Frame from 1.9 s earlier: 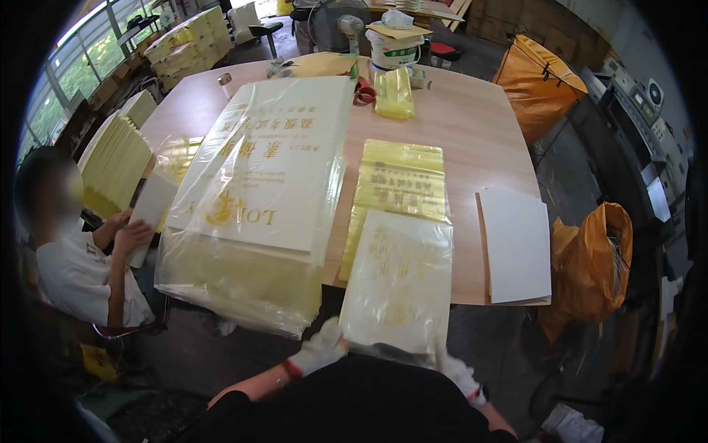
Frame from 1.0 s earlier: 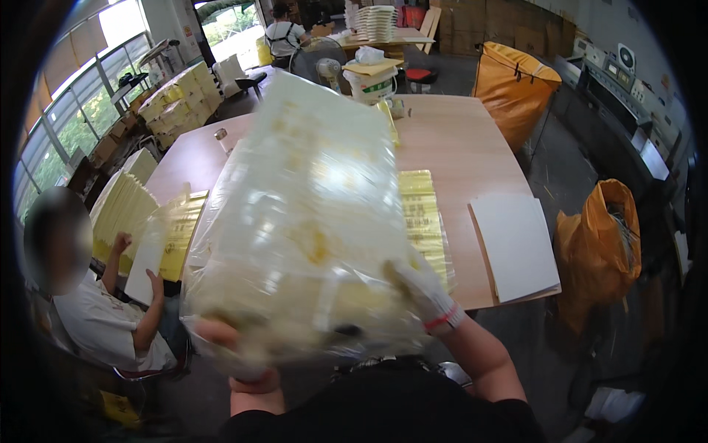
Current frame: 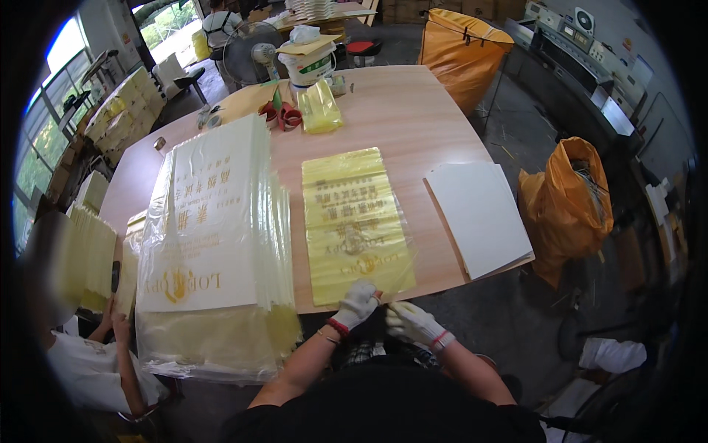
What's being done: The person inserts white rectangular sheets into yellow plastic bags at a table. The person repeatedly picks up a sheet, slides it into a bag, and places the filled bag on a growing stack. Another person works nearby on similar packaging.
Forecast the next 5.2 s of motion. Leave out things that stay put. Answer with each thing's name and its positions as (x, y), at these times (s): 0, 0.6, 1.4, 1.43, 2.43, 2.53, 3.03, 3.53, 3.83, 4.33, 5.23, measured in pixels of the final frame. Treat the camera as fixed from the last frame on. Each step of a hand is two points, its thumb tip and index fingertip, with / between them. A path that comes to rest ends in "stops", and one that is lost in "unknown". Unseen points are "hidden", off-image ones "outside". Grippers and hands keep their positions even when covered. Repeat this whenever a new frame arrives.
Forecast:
yellow printed plastic bag: (354, 227) (349, 212) (359, 226) (359, 226) (397, 252) (380, 234) (367, 246) (372, 264) (376, 265) (206, 223) (205, 220)
white rectangular sheet: (479, 218) (479, 218) (479, 231) (476, 240) (421, 296) (389, 269) (373, 287) (370, 259) (375, 261) (206, 216) (206, 215)
yellow printed plastic bag: hidden hidden hidden hidden (338, 189) (338, 189) (338, 189) (338, 189) (338, 189) (338, 189) (353, 221)
left hand: (380, 297)/(376, 297) (367, 233)/(366, 220) (441, 291)/(445, 287) (439, 290)/(444, 287) (430, 287)/(432, 274) (408, 279)/(409, 263) (334, 287)/(326, 284) (331, 343)/(331, 342) (376, 336)/(376, 331) (140, 325)/(134, 315) (353, 260)/(355, 261)
right hand: (398, 314)/(392, 315) (366, 265)/(364, 247) (468, 281)/(469, 271) (461, 293)/(461, 283) (421, 287)/(423, 276) (423, 264)/(428, 253) (413, 280)/(420, 251) (429, 344)/(425, 327) (416, 314)/(409, 310) (262, 339)/(252, 336) (363, 269)/(364, 271)

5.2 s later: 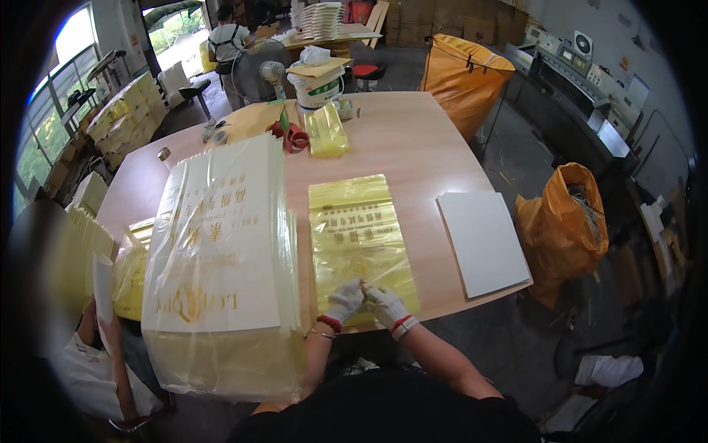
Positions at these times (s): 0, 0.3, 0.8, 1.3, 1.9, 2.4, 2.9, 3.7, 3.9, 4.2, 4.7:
yellow printed plastic bag: (360, 246) (357, 247) (365, 243) (365, 250) (365, 260) (394, 249) (381, 249) (376, 267) (378, 277) (382, 307) (387, 296)
white rectangular sheet: (483, 241) (483, 241) (483, 241) (482, 263) (458, 297) (397, 312) (389, 299) (378, 310) (380, 312) (383, 312) (387, 291)
left hand: (358, 284)/(360, 285) (341, 259)/(343, 257) (371, 273)/(363, 253) (433, 310)/(440, 309) (405, 317)/(406, 295) (414, 288)/(412, 273) (343, 294)/(335, 284) (341, 308)/(333, 304) (345, 325)/(336, 321) (351, 370)/(341, 364) (342, 357)/(345, 357)
right hand: (369, 294)/(370, 295) (387, 294)/(394, 282) (442, 299)/(451, 283) (471, 300)/(469, 295) (446, 327)/(449, 316) (419, 288)/(424, 274) (421, 274)/(424, 253) (426, 308)/(431, 283) (426, 324)/(430, 306) (430, 364)/(426, 358) (437, 363)/(435, 356)

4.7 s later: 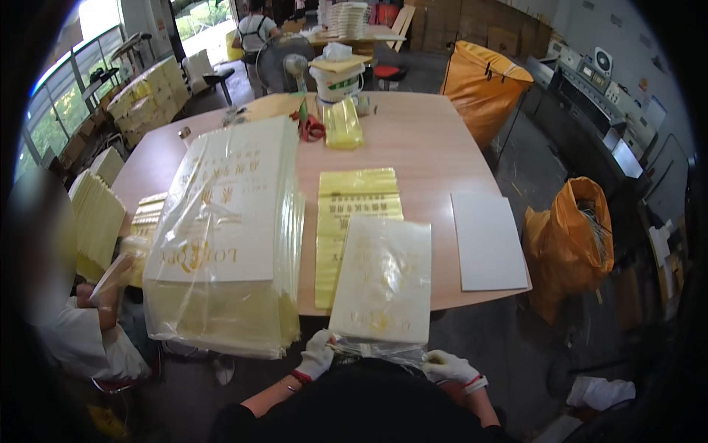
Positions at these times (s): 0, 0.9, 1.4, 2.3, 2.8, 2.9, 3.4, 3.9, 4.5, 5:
yellow printed plastic bag: (384, 284) (223, 203) stops
white rectangular sheet: (384, 278) (225, 198) stops
yellow printed plastic bag: (356, 205) (356, 205) (363, 235) (364, 230) (364, 236) (364, 236) (364, 236) (361, 223) (384, 227) (390, 294)
white rectangular sheet: (488, 240) (488, 240) (488, 240) (488, 240) (483, 258) (474, 275) (460, 286) (424, 287) (389, 273) (389, 295)
left hand: (333, 339)/(336, 339) (237, 329)/(241, 312) (365, 281)/(362, 283) (374, 248)/(371, 226) (430, 311)/(435, 312) (433, 304)/(438, 307) (437, 340)/(438, 314) (398, 234)/(402, 230) (372, 273)/(380, 261) (354, 357)/(346, 354)
right hand: (427, 357)/(426, 350) (324, 342)/(314, 337) (385, 322)/(383, 327) (421, 287)/(426, 273) (468, 306)/(467, 302) (449, 320)/(451, 316) (442, 316)/(441, 311) (454, 337)/(449, 329) (429, 264)/(435, 255) (436, 354)/(437, 329)

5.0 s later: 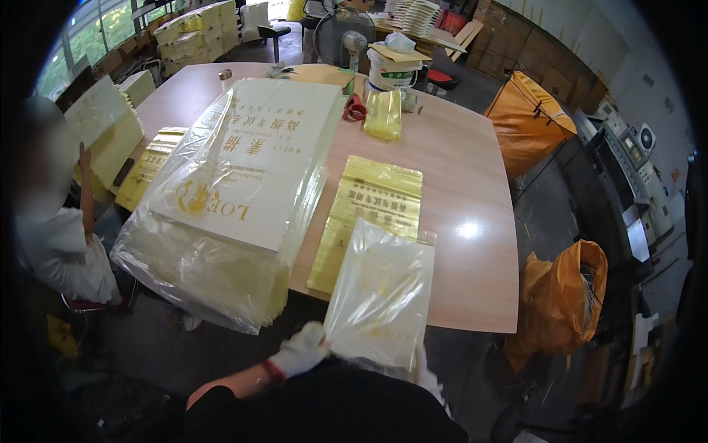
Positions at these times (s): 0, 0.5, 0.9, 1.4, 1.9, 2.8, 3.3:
yellow printed plastic bag: (382, 293) (381, 293) (381, 230) (227, 163) (248, 164) stops
white rectangular sheet: (382, 295) (382, 290) (383, 218) (235, 152) (261, 153) stops
left hand: (328, 346)/(321, 340) (342, 335)/(341, 330) (316, 398)/(308, 396) (170, 259)/(162, 249) (163, 172)/(175, 163) (229, 323)/(230, 321) (214, 326)/(215, 327)
right hand: (408, 366)/(417, 342) (405, 365)/(399, 356) (359, 346)/(351, 321) (281, 288)/(275, 286) (383, 187)/(392, 168) (289, 253)/(277, 257) (208, 322)/(202, 324)

